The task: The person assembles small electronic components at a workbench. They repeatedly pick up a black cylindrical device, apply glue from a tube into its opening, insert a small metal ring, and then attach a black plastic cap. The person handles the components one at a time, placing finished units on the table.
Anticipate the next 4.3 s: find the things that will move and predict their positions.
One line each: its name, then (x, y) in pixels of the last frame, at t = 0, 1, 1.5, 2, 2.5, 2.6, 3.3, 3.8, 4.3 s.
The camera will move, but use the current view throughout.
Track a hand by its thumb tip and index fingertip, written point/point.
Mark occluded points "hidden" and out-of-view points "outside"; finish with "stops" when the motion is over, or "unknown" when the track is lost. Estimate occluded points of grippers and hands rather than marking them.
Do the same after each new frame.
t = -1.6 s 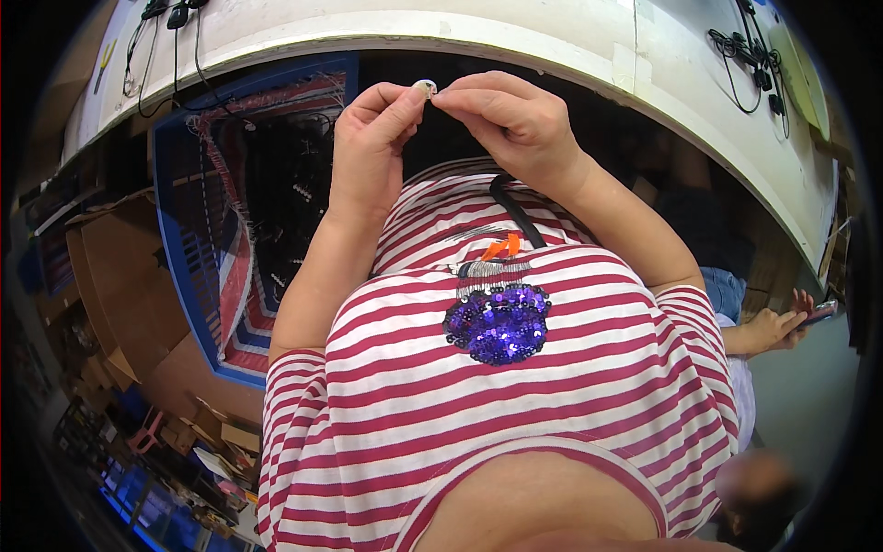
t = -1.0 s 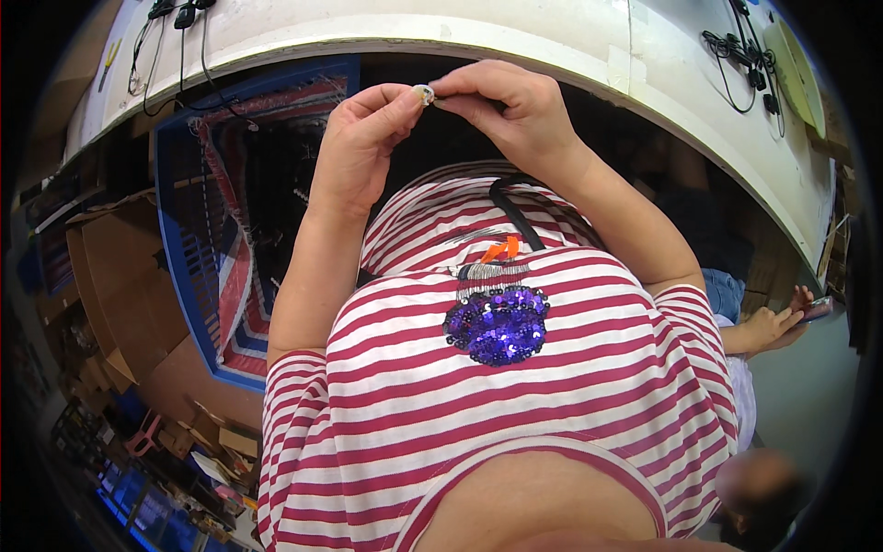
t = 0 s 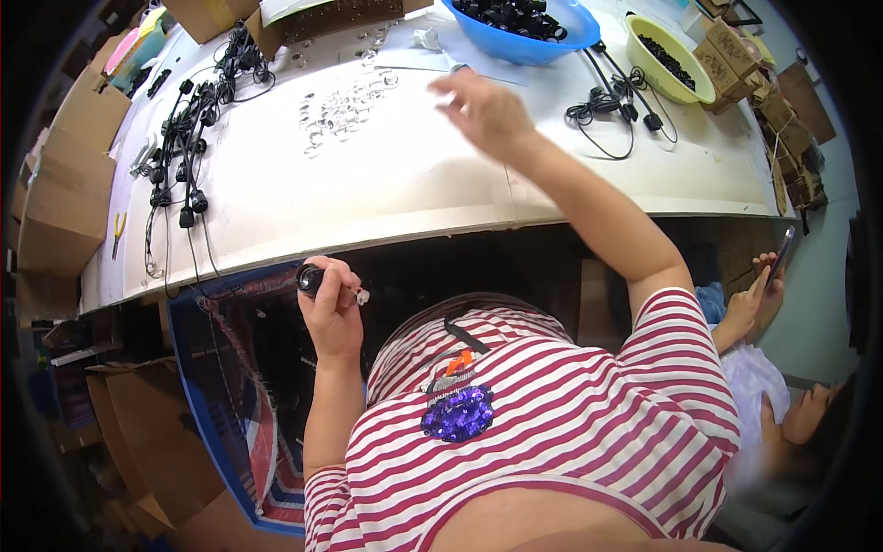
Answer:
black cylindrical lamp with cable: (309, 279) (345, 271) (355, 280) (356, 282) (355, 281) (355, 277) (366, 288) stops
white glue tube: (462, 69) (370, 291) (387, 302) (390, 309) (391, 313) (394, 308) (461, 281) (437, 299) (413, 332)
left hand: (334, 266)/(334, 271) (388, 264)/(382, 246) (399, 277)/(392, 258) (398, 280)/(392, 263) (397, 281)/(393, 261) (399, 276)/(391, 253) (400, 288)/(389, 289) (397, 289)/(384, 288) (397, 295)/(382, 290)
right hand: (441, 114)/(437, 98) (388, 257)/(402, 247) (393, 270)/(413, 269) (392, 272)/(416, 271) (392, 270)/(417, 269) (393, 260)/(415, 263) (438, 233)/(475, 270) (405, 257)/(444, 291) (392, 292)/(405, 314)

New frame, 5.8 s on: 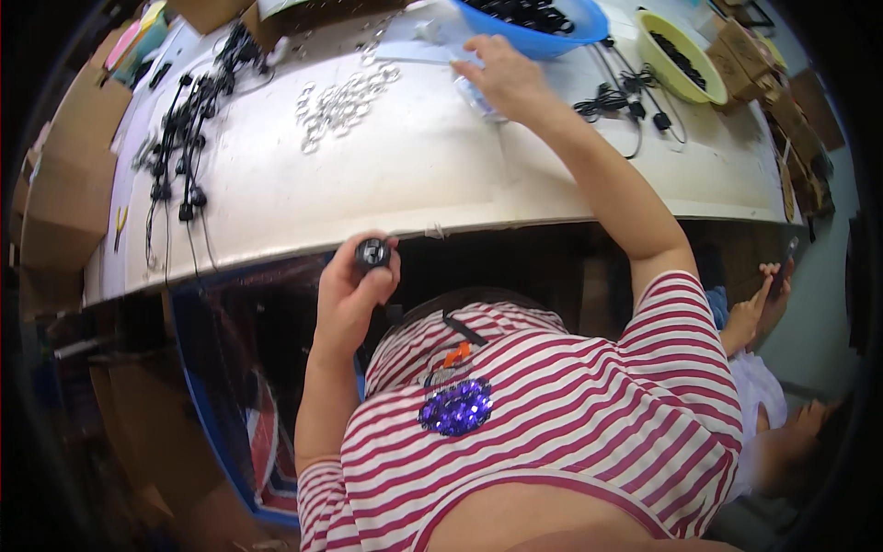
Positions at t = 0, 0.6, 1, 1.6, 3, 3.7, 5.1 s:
black cylindrical lamp with cable: (371, 254) (346, 239) (371, 231) (381, 247) (362, 254) (296, 265) (378, 237)
left hand: (391, 270)/(393, 241) (363, 252)/(356, 196) (376, 253)/(361, 199) (386, 283)/(377, 221) (362, 285)/(357, 240) (301, 291)/(302, 231) (389, 251)/(395, 246)
right hand: (461, 67)/(474, 70) (418, 318)/(397, 297) (417, 297)/(429, 291) (409, 297)/(419, 292) (414, 298)/(427, 298) (373, 142)/(369, 129) (388, 244)/(365, 225)

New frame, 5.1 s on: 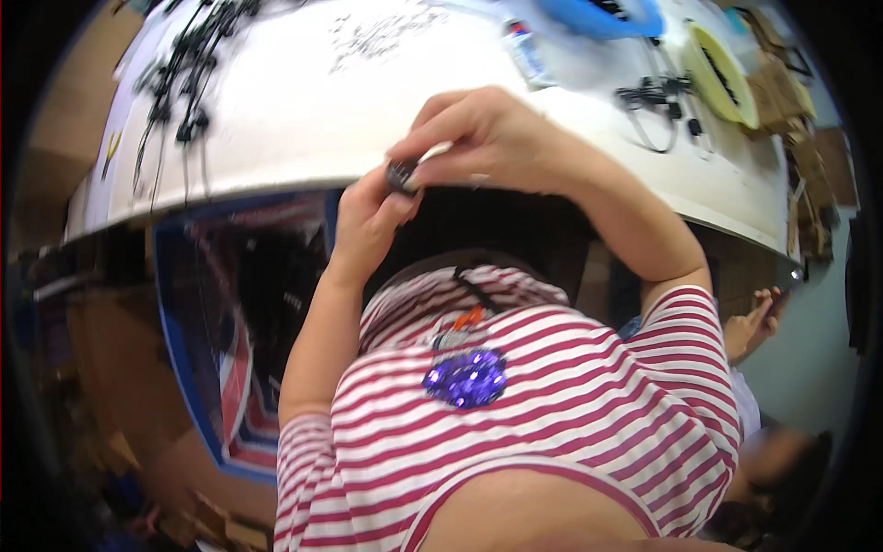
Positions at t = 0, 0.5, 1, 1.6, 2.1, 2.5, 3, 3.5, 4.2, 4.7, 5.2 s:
black cylindrical lamp with cable: (402, 177) (351, 231) (322, 223) (349, 223) (362, 220) (370, 211) (397, 214) (407, 213) (409, 209) (418, 197) (349, 153)
small clear round lens: (400, 171) (348, 229) (321, 219) (349, 217) (362, 215) (371, 206) hidden hidden hidden hidden hidden
black plastic ring cap: hidden hidden hidden (429, 99) (441, 107) (452, 105) (404, 202) (422, 200) (426, 192) (425, 191) (339, 135)
left hand: (410, 194)/(414, 191) (368, 267)/(391, 211) (334, 255)/(356, 208) (361, 249)/(373, 209) (372, 244)/(383, 211) (376, 234)/(387, 201) (408, 228)/(413, 213) (419, 228)/(423, 201) (429, 227)/(421, 203) (412, 226)/(413, 204) (365, 173)/(387, 156)
right hand: (416, 183)/(393, 159) (584, 12)/outside outside (438, 90)/(429, 85) (450, 98)/(444, 95) (458, 113)/(446, 85) (426, 211)/(401, 183) (425, 230)/(415, 189) (431, 221)/(427, 174) (424, 227)/(453, 191) (433, 228)/(435, 199)

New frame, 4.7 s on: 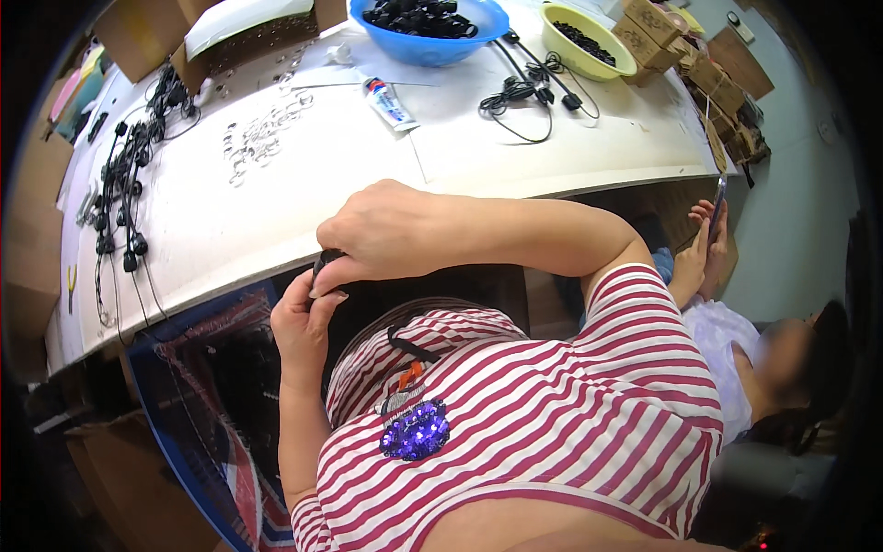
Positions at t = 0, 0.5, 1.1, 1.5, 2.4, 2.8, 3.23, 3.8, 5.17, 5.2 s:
black cylindrical lamp with cable: (326, 265) (255, 245) (608, 60) hidden hidden hidden hidden hidden hidden hidden
black plastic ring cap: (330, 258) (244, 233) hidden hidden hidden hidden hidden hidden hidden hidden
black cylindrical lamp with cable: (130, 261) (130, 261) (130, 261) (130, 261) (130, 261) (121, 257) (111, 253) (97, 247) (236, 289) (236, 297)
left hand: (332, 291)/(328, 272) (270, 259)/(287, 239) (239, 269)/(257, 234) (245, 268)/(259, 237) (226, 260)/(222, 245) (140, 239)/(125, 241) (142, 234)/(131, 246) (102, 260)/(99, 257) (237, 312)/(246, 268) (245, 312)/(253, 268)
right hand: (330, 289)/(350, 252) (340, 288)/(340, 263) outside outside (507, 42)/(507, 24) (276, 222)/(259, 224) (290, 189)/(280, 191) (289, 157)/(273, 142) (356, 339)/(345, 314) (355, 337)/(340, 308)

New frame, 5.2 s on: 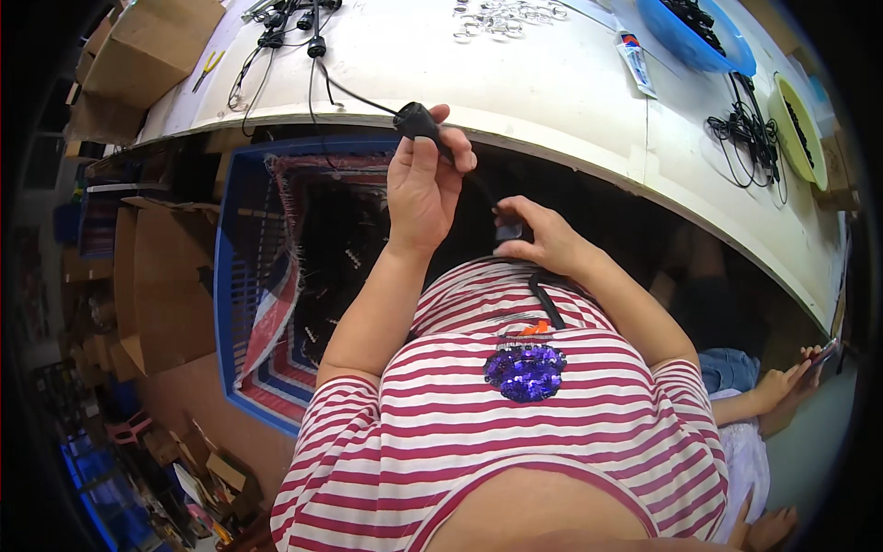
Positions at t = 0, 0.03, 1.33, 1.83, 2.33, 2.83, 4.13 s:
black cylindrical lamp with cable: (418, 124) (424, 126) (384, 96) (373, 103) (527, 199) (544, 225) (547, 247)
left hand: (418, 141)/(446, 109) (426, 144)/(453, 114) (369, 132)/(394, 65) (355, 148)/(384, 76) (530, 212)/(534, 184) (536, 225)/(533, 190) (514, 229)/(514, 227)
right hand: (500, 245)/(502, 215) (503, 240)/(504, 206) (505, 234)/(509, 226) (507, 239)/(508, 232) (559, 195)/(558, 160) (532, 203)/(524, 198) (534, 234)/(531, 237)

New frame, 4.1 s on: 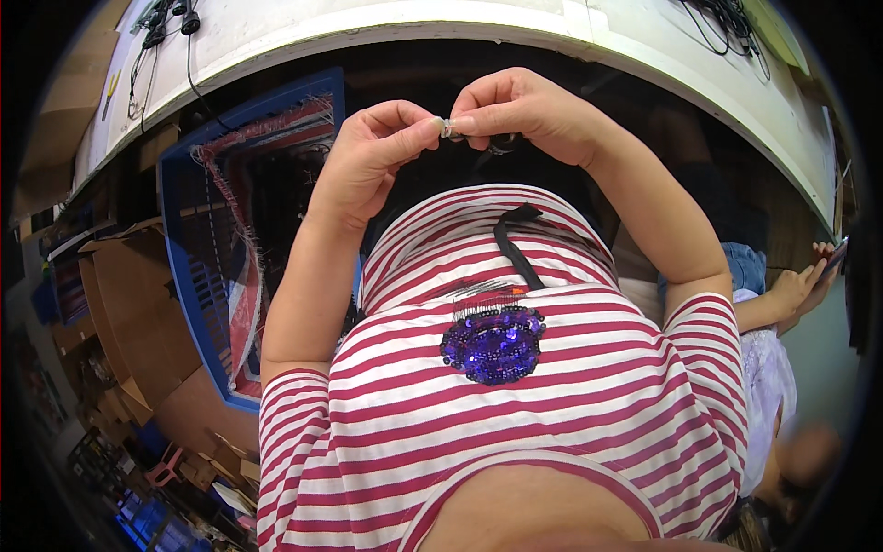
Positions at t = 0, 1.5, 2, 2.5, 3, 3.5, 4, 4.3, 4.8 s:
white glue tube: outside outside outside outside outside outside (458, 114) (459, 149) (475, 176)
black cylindrical lamp with cable: (476, 135) (431, 96) (427, 98) (440, 74) (362, 85) (342, 89) (362, 87) (377, 111) (395, 130)
left hand: (431, 126)/(432, 125) (420, 104)/(423, 104) (419, 107)/(420, 109) (427, 109)/(415, 85) (378, 87)/(385, 80) (389, 81)/(375, 78) (419, 88)/(415, 65) (437, 113)/(430, 93) (461, 138)/(450, 120)
right hand: (457, 125)/(457, 133) (462, 119)/(452, 102) (463, 117)/(448, 106) (448, 94)/(440, 83) (441, 87)/(421, 82) outside (443, 71)/(445, 79) (433, 101)/(459, 105) (448, 125)/(474, 128)

